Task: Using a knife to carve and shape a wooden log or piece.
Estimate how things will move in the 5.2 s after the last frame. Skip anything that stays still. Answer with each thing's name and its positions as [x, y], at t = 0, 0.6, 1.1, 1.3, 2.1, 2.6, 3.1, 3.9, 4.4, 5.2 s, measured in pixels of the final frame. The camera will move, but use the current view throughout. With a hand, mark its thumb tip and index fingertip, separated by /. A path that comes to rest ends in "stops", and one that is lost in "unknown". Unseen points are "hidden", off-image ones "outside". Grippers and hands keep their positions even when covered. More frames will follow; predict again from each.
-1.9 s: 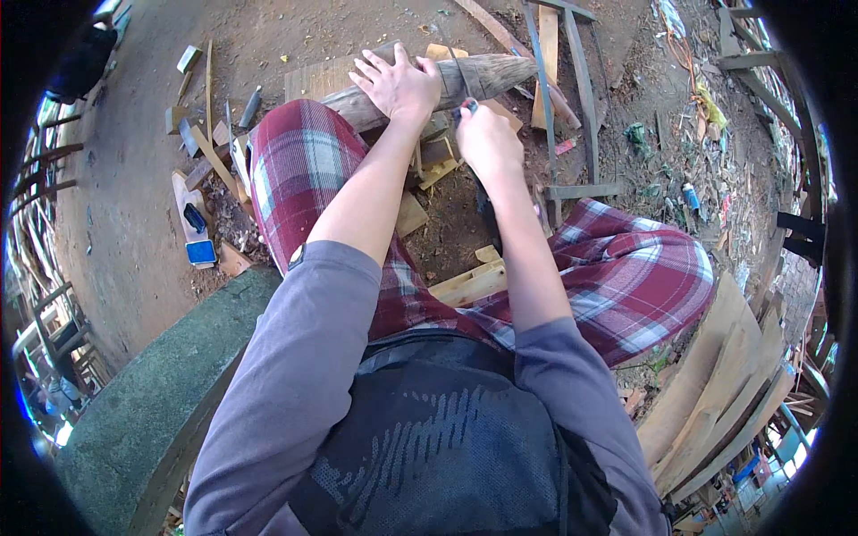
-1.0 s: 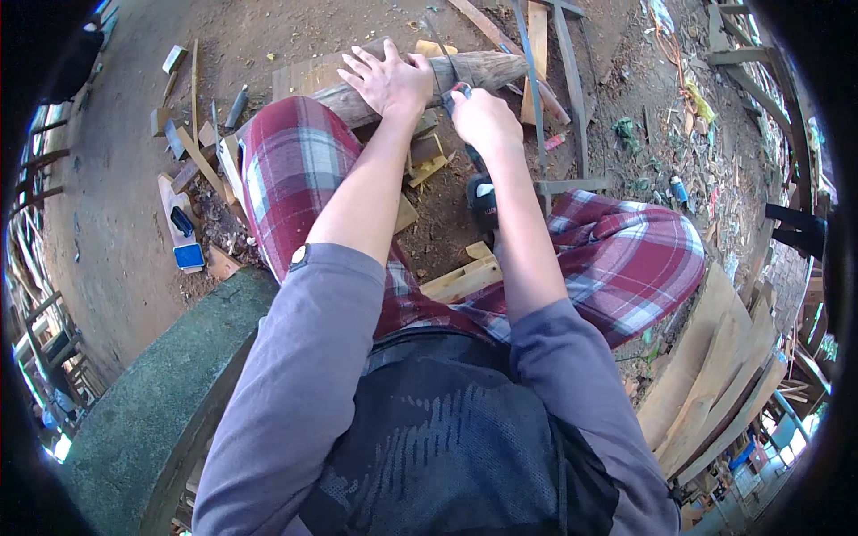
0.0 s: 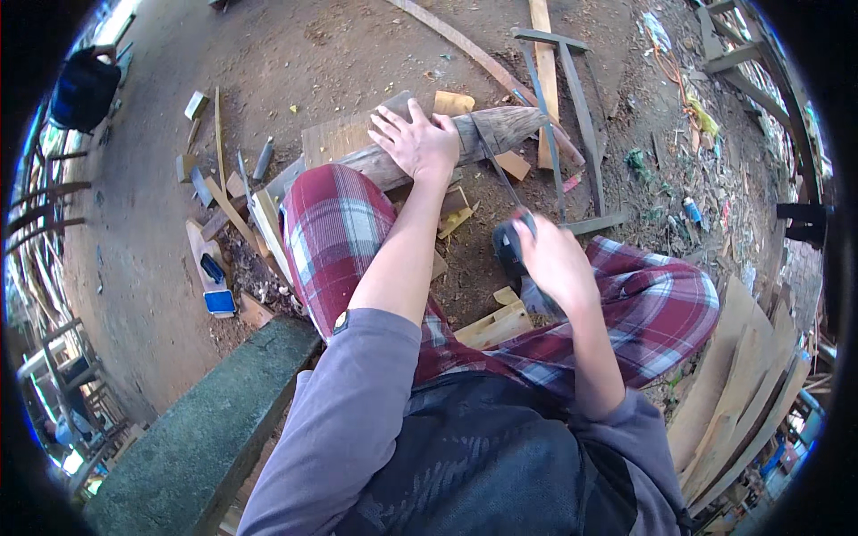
weathered pointed wooden log: [413, 151] [423, 144] [410, 145] [420, 143] [424, 145] [425, 145] [422, 145] [427, 145] [426, 144] [422, 173]
saw blade with cloth-wrapped handle: [513, 197] [503, 207] [497, 181] [485, 143] [496, 166] [491, 140] [495, 159] [494, 149] [494, 139] [511, 218]
left hand: [437, 116]/[407, 100] [442, 111]/[412, 92] [428, 111]/[400, 96] [440, 108]/[411, 92] [442, 111]/[409, 94] [445, 110]/[415, 92] [443, 111]/[410, 93] [449, 113]/[416, 95] [454, 112]/[417, 91] [441, 134]/[396, 108]
right hand: [520, 223]/[525, 229] [506, 239]/[512, 241] [504, 206]/[510, 213] [489, 155]/[494, 164] [499, 191]/[507, 196] [499, 159]/[506, 163] [499, 177]/[502, 180] [498, 167]/[504, 175] [496, 158]/[503, 168] [521, 247]/[537, 258]

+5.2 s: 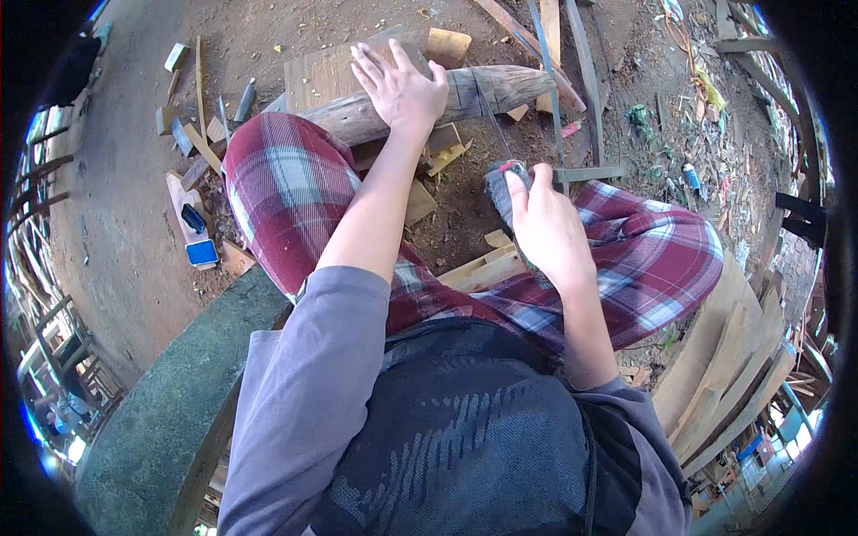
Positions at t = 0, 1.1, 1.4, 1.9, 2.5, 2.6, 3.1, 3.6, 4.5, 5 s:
weathered pointed wooden log: [409, 103] [410, 107] [410, 83] [425, 79] [430, 77] [427, 80] [416, 70] [408, 69] [405, 67] [417, 77]
saw blade with cloth-wrapped handle: [505, 147] [500, 130] [489, 118] [511, 108] [496, 83] [496, 92] [484, 77] [500, 116] [480, 61] [513, 120]
left hand: [430, 64]/[382, 38] [453, 72]/[426, 53] [449, 54]/[427, 60] [468, 45]/[446, 50] [469, 41]/[446, 54] [465, 46]/[445, 58] [446, 36]/[426, 32] [412, 48]/[377, 31] [413, 46]/[388, 26] [425, 56]/[396, 37]
right hand: [517, 178]/[534, 193] [510, 155]/[517, 166] [495, 150]/[505, 155] [513, 136]/[518, 140] [499, 98]/[497, 112] [497, 111]/[497, 122] [487, 96]/[494, 103] [505, 147]/[513, 153] [484, 75]/[487, 88] [521, 142]/[526, 149]

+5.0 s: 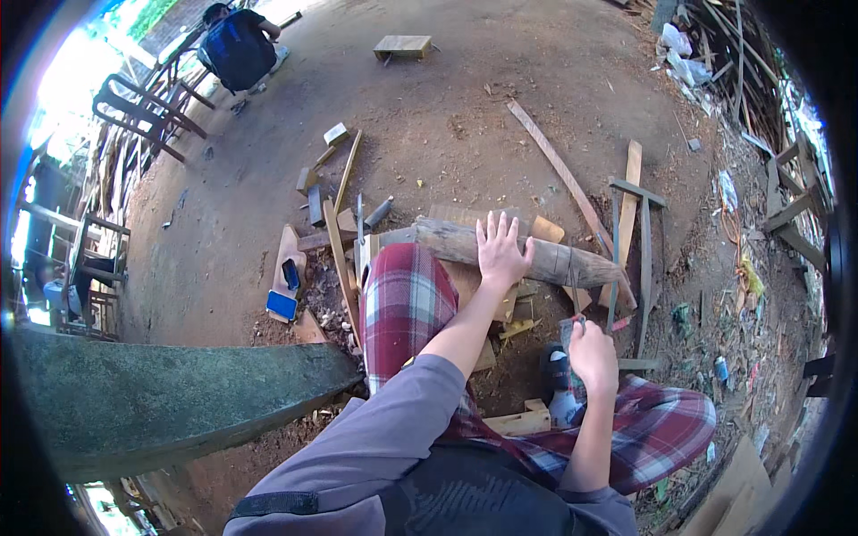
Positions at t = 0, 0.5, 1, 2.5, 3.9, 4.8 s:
saw blade with cloth-wrapped handle: [576, 306] [571, 273] [570, 291] [577, 294] [571, 278] [574, 295]
left hand: [530, 240]/[513, 218] [532, 238]/[514, 216] [527, 238]/[511, 216] [528, 238]/[509, 217] [530, 236]/[512, 217] [525, 233]/[498, 209]
right hand: [578, 322]/[580, 329] [570, 286]/[573, 294] [571, 309]/[573, 316] [583, 310]/[587, 324] [573, 292]/[576, 304] [576, 314]/[579, 326]

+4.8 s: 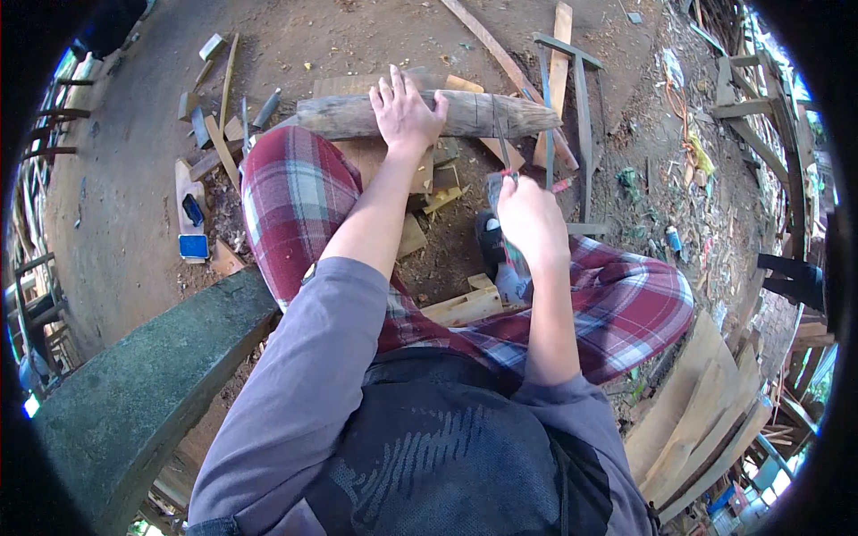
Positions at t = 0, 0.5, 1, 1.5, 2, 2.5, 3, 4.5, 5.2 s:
saw blade with cloth-wrapped handle: [505, 158] [495, 113] [519, 170] [495, 119] [506, 146] [499, 130] [503, 137] [513, 182] [504, 147]
right hand: [512, 179]/[517, 194] [494, 125]/[501, 134] [531, 196]/[534, 212] [497, 131]/[502, 143] [509, 168]/[513, 181] [503, 144]/[505, 158] [505, 152]/[506, 166] [521, 211]/[522, 227] [509, 165]/[508, 177]

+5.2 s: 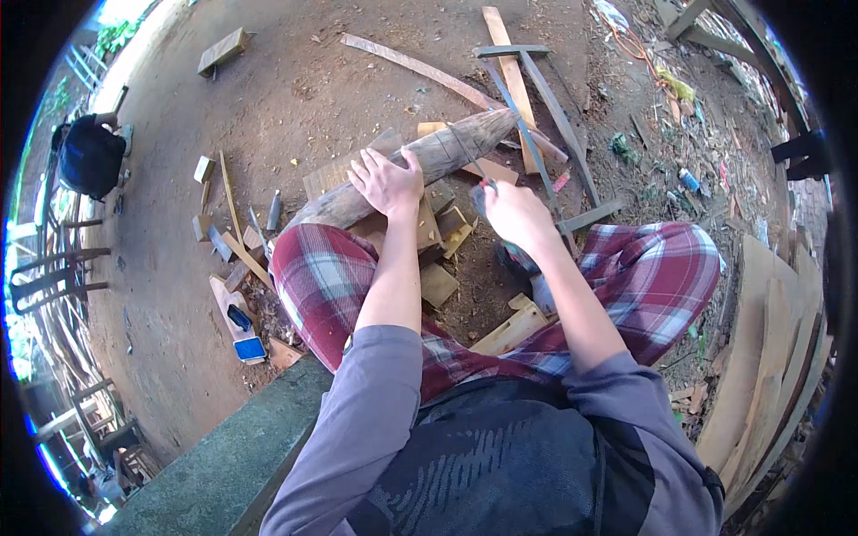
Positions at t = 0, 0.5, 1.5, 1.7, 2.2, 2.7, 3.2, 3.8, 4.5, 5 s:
saw blade with cloth-wrapped handle: [481, 174] [510, 194] [525, 160] [520, 167] [482, 200] [499, 152] [522, 118] [490, 174] [485, 184] [471, 169]
right hand: [491, 189]/[498, 199] [531, 215]/[547, 234] [630, 258]/[592, 267] [626, 267]/[589, 265] [628, 299]/[591, 284] [631, 219]/[576, 262] [535, 184]/[532, 183] [495, 193]/[513, 200] [493, 195]/[505, 215] [474, 179]/[485, 193]

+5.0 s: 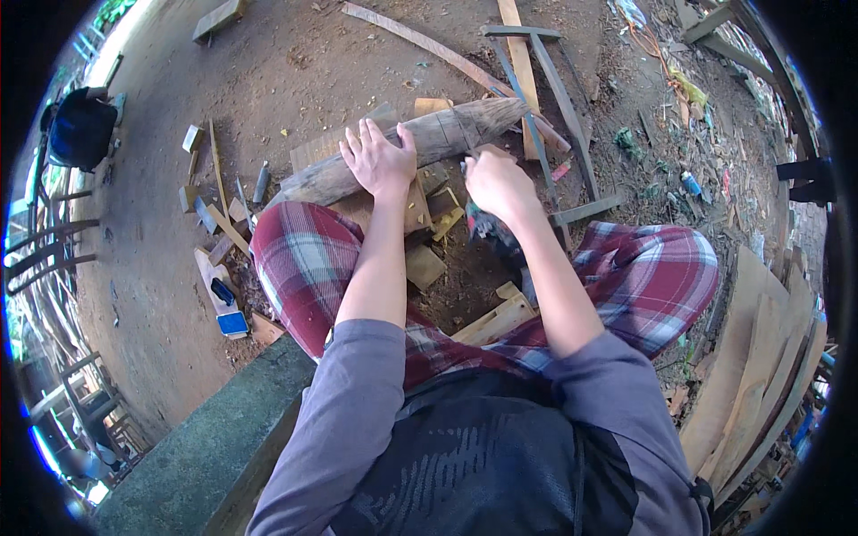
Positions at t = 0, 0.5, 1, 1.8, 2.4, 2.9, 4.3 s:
saw blade with cloth-wrapped handle: [469, 153] [477, 177] [470, 145] [468, 140] [491, 173] [469, 153] [474, 156]
right hand: [472, 164]/[482, 179] [480, 199]/[485, 208] [474, 152]/[479, 154] [462, 145]/[477, 158] [494, 192]/[513, 197] [468, 165]/[487, 170] [469, 166]/[488, 173]

